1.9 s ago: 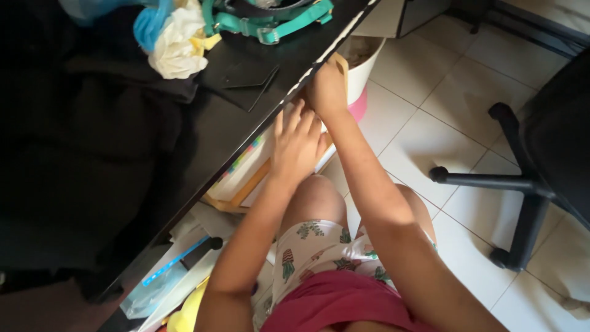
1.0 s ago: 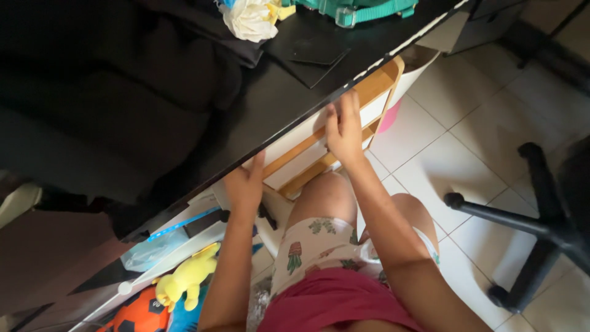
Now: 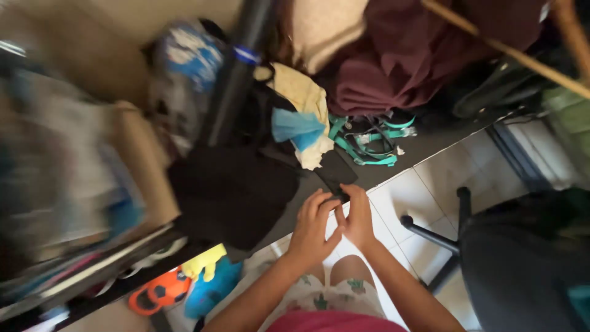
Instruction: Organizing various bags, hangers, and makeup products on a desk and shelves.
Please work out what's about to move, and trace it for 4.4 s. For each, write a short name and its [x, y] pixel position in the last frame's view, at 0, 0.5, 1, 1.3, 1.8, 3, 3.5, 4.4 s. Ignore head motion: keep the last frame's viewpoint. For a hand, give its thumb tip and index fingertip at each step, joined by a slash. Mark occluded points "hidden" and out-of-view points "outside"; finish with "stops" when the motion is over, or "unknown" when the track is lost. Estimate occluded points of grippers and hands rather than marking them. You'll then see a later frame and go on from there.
wooden clothes hanger: [564, 14] [564, 14] [564, 14] outside outside [360, 132] [348, 124] [313, 99]
maroon garment: [415, 55] [415, 55] [415, 55] [415, 55] [415, 55] [408, 52] [468, 15] [478, 28]
purple zip pouch: hidden hidden hidden hidden hidden hidden outside [418, 30]
left hand: [342, 229]/[336, 201] [334, 225]/[326, 198] [437, 95]/[430, 22] [431, 82]/[445, 16] [512, 29]/outside [364, 139]/[351, 132] [342, 131]/[332, 126] [310, 115]/[291, 113]
right hand: [338, 205]/[343, 186] [341, 200]/[339, 180] [479, 41]/[486, 19] [553, 31]/outside outside [432, 31]/outside outside [434, 35]/[435, 45]

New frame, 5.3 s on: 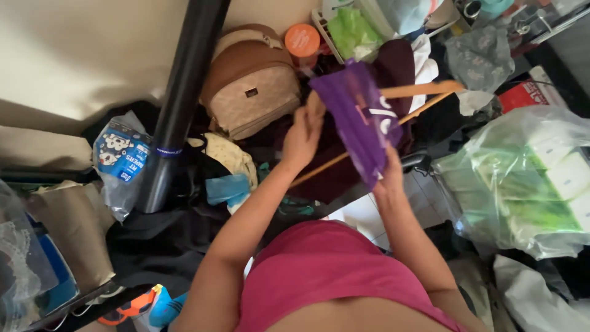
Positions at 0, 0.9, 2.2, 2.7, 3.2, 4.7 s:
wooden clothes hanger: [324, 103] [340, 96] stops
purple zip pouch: [360, 120] [293, 150] [317, 131] [313, 142] [354, 120] [385, 109]
white paper slip: hidden hidden hidden hidden [345, 139] [420, 68]
left hand: [319, 120]/[307, 107] [303, 155]/[283, 143] [310, 186]/[306, 147] [298, 189]/[302, 155] [327, 128]/[328, 121] [355, 108]/[361, 99]
right hand: [389, 143]/[373, 132] [327, 177]/[330, 161] [318, 178]/[314, 172] [345, 130]/[351, 129] [397, 112]/[407, 106] [417, 79]/[423, 66]

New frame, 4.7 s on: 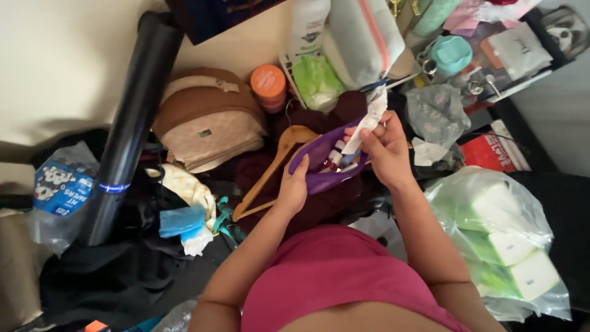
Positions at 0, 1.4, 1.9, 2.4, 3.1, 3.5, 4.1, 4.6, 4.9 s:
purple zip pouch: [334, 159] [341, 154] [347, 141] [352, 150] [350, 145] [353, 126] outside [338, 50] [320, 96]
white paper slip: [367, 122] [364, 158] [358, 153] [368, 177] [357, 152] [374, 129] outside hidden hidden
left hand: [306, 153]/[316, 143] [315, 164]/[322, 149] [325, 147]/[332, 133] [331, 176]/[322, 143] [332, 172]/[325, 144] [332, 141]/[327, 129] [319, 5]/outside [282, 58]/[284, 35] [269, 102]/[270, 85]
right hand: [364, 132]/[371, 121] [349, 168]/[354, 151] [359, 162]/[352, 135] [360, 172]/[364, 163] [343, 155]/[349, 144] [356, 124]/[362, 119] outside unknown

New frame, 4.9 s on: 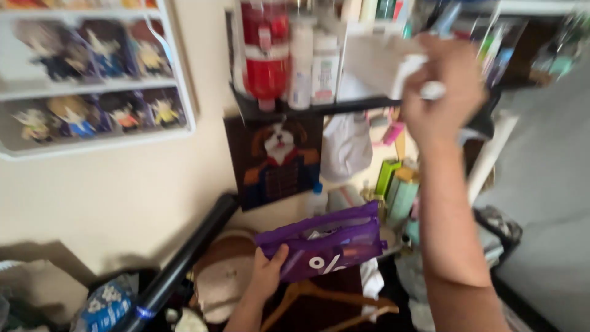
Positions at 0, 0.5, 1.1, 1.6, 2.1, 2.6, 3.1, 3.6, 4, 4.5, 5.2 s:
purple zip pouch: [321, 244] outside outside outside outside outside outside outside outside outside outside
white paper slip: [431, 90] [399, 305] [370, 324] outside outside outside outside outside outside outside outside
small white organizer drawer: [387, 66] [342, 266] [321, 303] [310, 299] outside outside outside stops
cosmetic tube with light blue cap: [344, 261] [344, 261] [344, 261] [344, 261] [344, 261] [344, 261] [344, 261] [344, 261] outside outside outside
left hand: [286, 245]/[288, 236] outside/[304, 329] outside outside outside outside outside outside outside outside outside
right hand: [425, 76]/[425, 43] [392, 298]/[386, 287] [371, 325]/[350, 306] outside/[334, 325] outside outside outside outside outside outside outside

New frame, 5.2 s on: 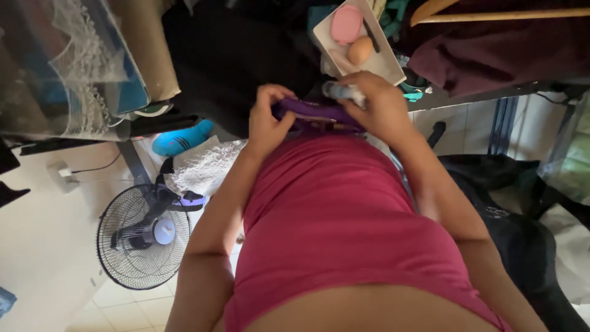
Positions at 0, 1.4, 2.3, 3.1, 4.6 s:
purple zip pouch: [315, 117] [342, 115] [340, 114] [340, 114] [333, 108]
white paper slip: [358, 97] [403, 85] [396, 77] hidden [357, 126]
cosmetic tube with light blue cap: [336, 90] hidden hidden hidden [329, 71]
square blush compact: hidden [385, 73] [376, 72] [363, 77] [367, 70]
orange makeup sponge: [360, 50] [360, 50] hidden [355, 48] [326, 34]
left hand: [290, 109]/[282, 94] [338, 90]/[336, 79] [361, 69]/[366, 49] [347, 61]/[359, 33] [327, 122]/[325, 113]
right hand: [343, 99]/[345, 79] [392, 78]/[398, 69] [386, 75]/[394, 63] [368, 79]/[365, 75] [347, 129]/[338, 115]

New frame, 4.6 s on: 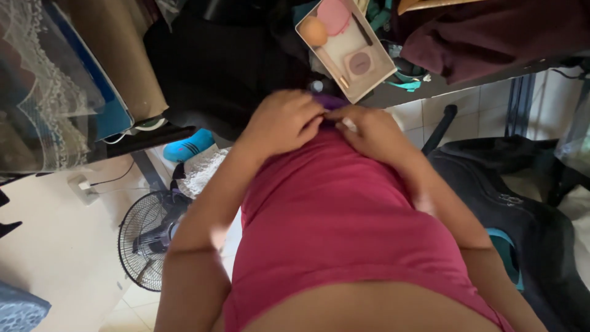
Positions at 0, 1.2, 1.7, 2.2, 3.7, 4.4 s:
purple zip pouch: [324, 107] [311, 105] [301, 105] [301, 101] [327, 91] [327, 91]
white paper slip: [349, 124] [376, 107] hidden hidden [403, 91] [387, 75]
red and white cosmetic bottle: hidden hidden hidden [330, 111] [382, 79] [368, 54]
left hand: [318, 124]/[316, 114] [302, 132]/[305, 103] [294, 122]/[294, 105] [314, 114]/[312, 109] [352, 47]/[360, 32] [346, 83]/[345, 74]
right hand: [339, 128]/[329, 115] [357, 105]/[365, 98] [322, 123]/[328, 107] [331, 122]/[332, 103] [377, 86]/[391, 73] [370, 71]/[383, 57]

